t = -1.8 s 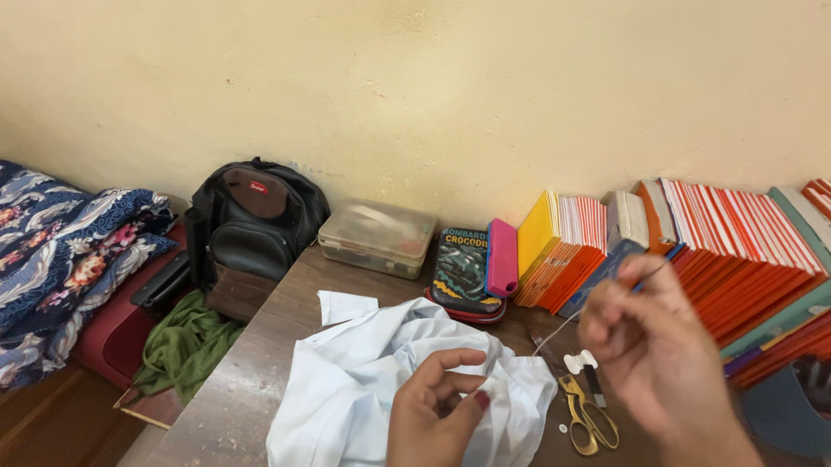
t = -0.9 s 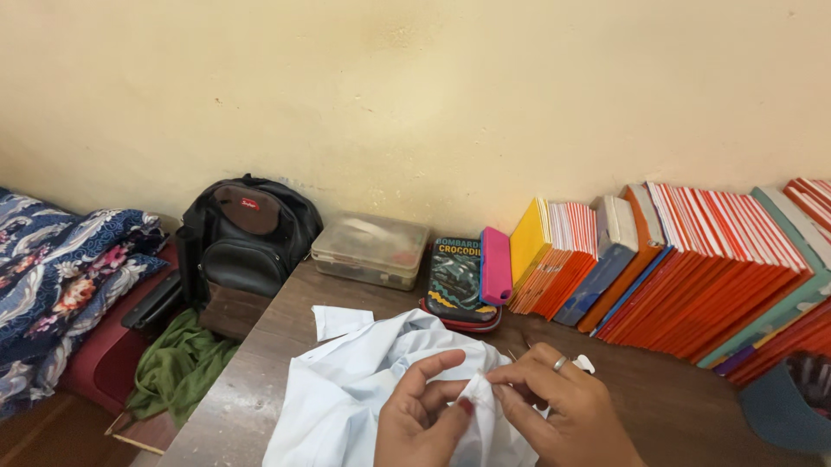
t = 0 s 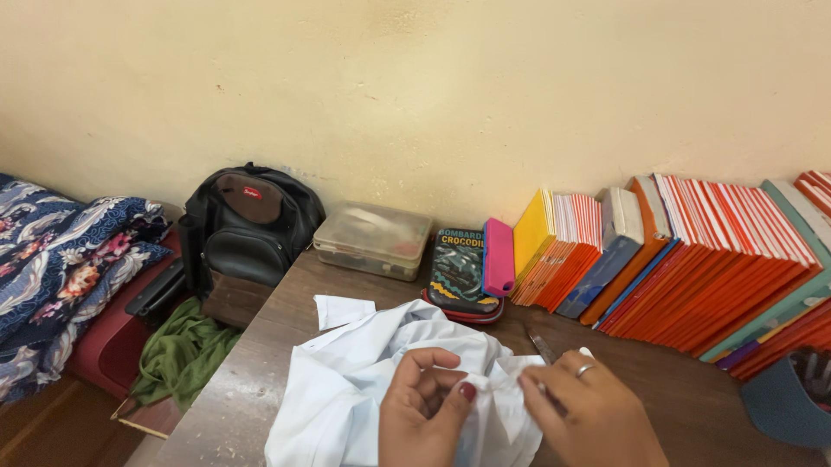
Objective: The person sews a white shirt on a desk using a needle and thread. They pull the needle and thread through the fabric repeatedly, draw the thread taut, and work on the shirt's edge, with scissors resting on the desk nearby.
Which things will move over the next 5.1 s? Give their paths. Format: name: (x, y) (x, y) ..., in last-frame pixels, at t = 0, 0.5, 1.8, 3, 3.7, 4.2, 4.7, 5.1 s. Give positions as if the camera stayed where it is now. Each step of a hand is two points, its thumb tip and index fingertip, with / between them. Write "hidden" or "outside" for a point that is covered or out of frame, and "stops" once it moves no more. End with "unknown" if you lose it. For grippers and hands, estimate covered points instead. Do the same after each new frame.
sewing needle with white thread: (517, 375) (525, 347) (531, 367) (502, 368) (526, 349) (540, 342) (544, 316) (511, 340)
left hand: (471, 388)/(455, 362) (498, 409)/(484, 377) (490, 406)/(481, 373) (463, 383)/(457, 358) (491, 409)/(479, 373) (493, 413)/(483, 380) (492, 416)/(494, 379) (500, 439)/(511, 391)
right hand: (527, 379)/(533, 368) (517, 342)/(530, 340) (550, 354)/(530, 345) (533, 365)/(528, 382) (552, 336)/(543, 347) (616, 311)/(574, 296) (639, 285)/(570, 245) (563, 276)/(498, 247)

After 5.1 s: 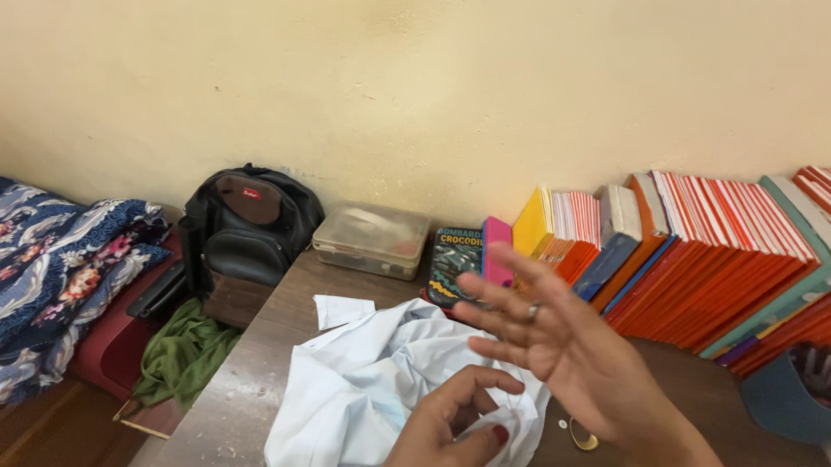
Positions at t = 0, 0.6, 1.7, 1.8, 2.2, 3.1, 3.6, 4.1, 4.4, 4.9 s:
sewing needle with white thread: (509, 340) (456, 357) (474, 407) (477, 408) (505, 420) (555, 362) (585, 346) (591, 341) (593, 345) (504, 407)
left hand: (500, 438)/(511, 390) (502, 462)/(468, 324) (475, 441)/(430, 317) (474, 438)/(431, 313) (474, 439)/(429, 311) (470, 432)/(418, 310) (481, 436)/(425, 316) (477, 437)/(421, 313) (477, 441)/(431, 315) (487, 441)/(449, 317)
right hand: (560, 276)/(496, 247) (492, 306)/(465, 310) (522, 432)/(501, 427) (520, 446)/(502, 431) (526, 429)/(527, 430) (574, 361)/(571, 351) (617, 328)/(619, 321) (641, 319)/(632, 323) (651, 304)/(645, 312) (537, 361)/(526, 349)

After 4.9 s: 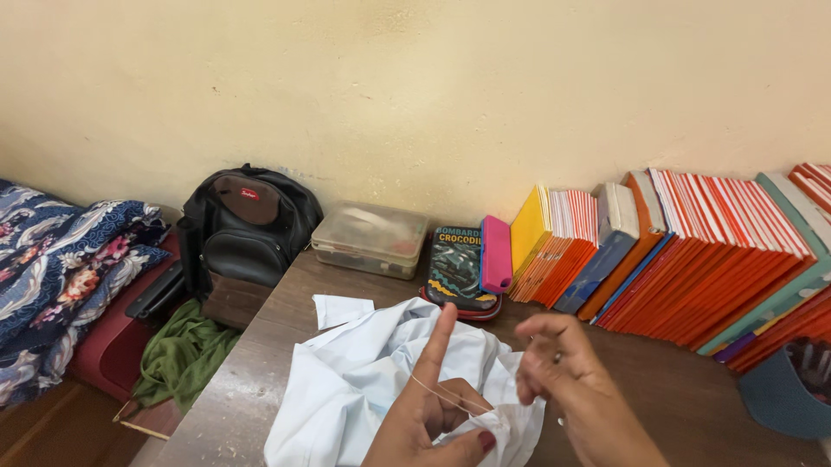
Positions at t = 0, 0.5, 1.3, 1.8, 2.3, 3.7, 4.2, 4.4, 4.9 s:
sewing needle with white thread: (500, 402) (463, 401) (450, 402) (463, 396) (457, 388) (445, 373) (480, 392) (504, 364) (540, 358)
left hand: (484, 436)/(445, 313) (476, 439)/(458, 319) (419, 371)/(439, 403) (420, 381)/(446, 392) (428, 375)/(460, 374) (405, 365)/(436, 334) (473, 421)/(405, 288) (466, 418)/(401, 287) (463, 418)/(394, 293)
right hand: (532, 356)/(522, 344) (505, 415)/(486, 414) (501, 414)/(496, 421) (493, 408)/(491, 413) (488, 396)/(489, 408) (491, 409)/(493, 407) (506, 392)/(500, 376) (549, 357)/(524, 343) (586, 329)/(562, 319)

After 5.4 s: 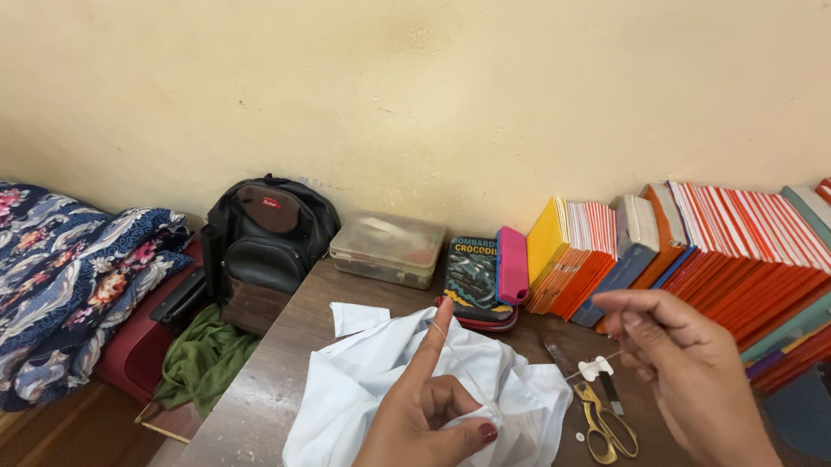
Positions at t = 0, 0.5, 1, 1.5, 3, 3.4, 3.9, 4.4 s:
sewing needle with white thread: (591, 365) (630, 345) (645, 322) (657, 324) (622, 333) (517, 394) (491, 417) (516, 403)
left hand: (487, 429)/(440, 311) (484, 436)/(490, 371) (482, 438)/(491, 378) (487, 442)/(494, 379) (488, 433)/(498, 422) (496, 445)/(479, 430) (492, 446)/(479, 408) (493, 448)/(479, 406)
right hand: (630, 316)/(603, 304) (699, 281)/(677, 264) (738, 255)/(735, 230) (749, 267)/(767, 237) (682, 279)/(692, 253) (538, 385)/(522, 381) (505, 426)/(508, 425) (530, 409)/(534, 405)

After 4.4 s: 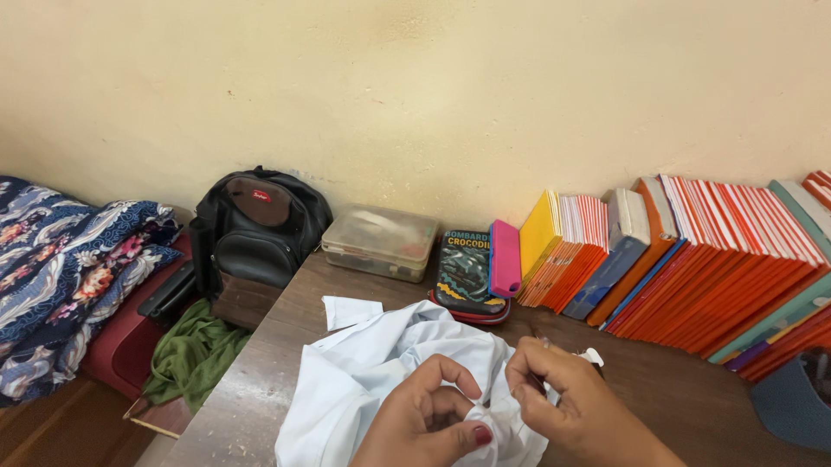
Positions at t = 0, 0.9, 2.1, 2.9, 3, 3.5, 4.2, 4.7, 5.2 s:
white shirt: (405, 384) (406, 382) (407, 380) (411, 385) (409, 384) (412, 388) (413, 399) (414, 399) (425, 377)
sewing needle with white thread: (509, 393) (542, 354) (504, 383) (478, 412) (471, 406) (522, 367) (563, 429) (557, 433) (629, 325)
left hand: (486, 437)/(473, 396) (493, 454)/(498, 382) (489, 438)/(504, 384) (464, 433)/(462, 398) (470, 417)/(470, 422) (476, 402)/(472, 417) (522, 446)/(517, 457) (514, 437)/(511, 448) (458, 397)/(458, 402)
right hand: (522, 399)/(527, 394) (551, 346)/(557, 348) (511, 372)/(487, 377) (482, 417)/(486, 410) (486, 413)/(489, 404) (543, 336)/(527, 331) (576, 419)/(577, 414) (568, 421)/(575, 420) (661, 279)/(667, 289)

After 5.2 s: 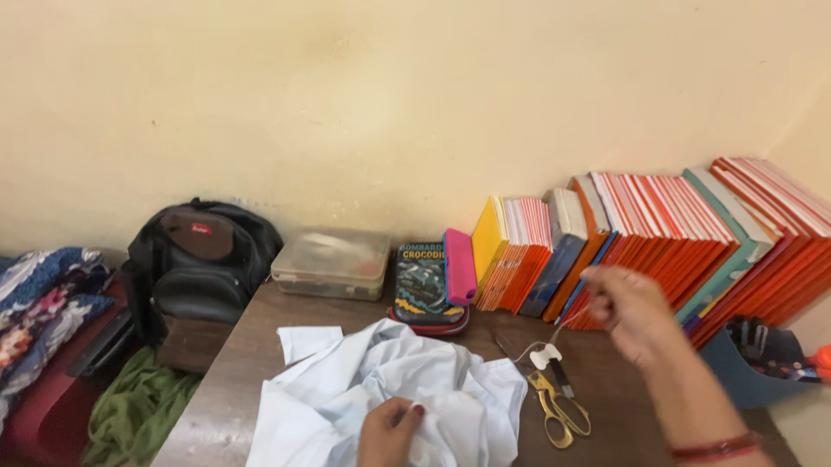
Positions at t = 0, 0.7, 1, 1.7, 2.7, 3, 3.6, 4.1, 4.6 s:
white shirt: (384, 396) (381, 390) (378, 395) (370, 401) stops
sewing needle with white thread: (569, 319) (600, 297) (607, 288) (463, 413) (460, 414) (467, 409) (464, 411) (455, 422) (464, 425)
left hand: (419, 411)/(419, 416) (411, 407)/(416, 413) (410, 411)/(415, 416) (450, 421)/(458, 418) (453, 424)/(460, 425) (453, 420)/(459, 422) (462, 426)/(463, 426) (436, 430)/(440, 427) (441, 438)/(435, 437)
right hand: (591, 273)/(597, 282) (639, 249)/(643, 257) (644, 260)/(646, 269) (474, 421)/(476, 407) (473, 432)/(475, 420) (484, 415)/(478, 402) (470, 420)/(471, 417) (464, 430)/(453, 416) (469, 436)/(471, 435)

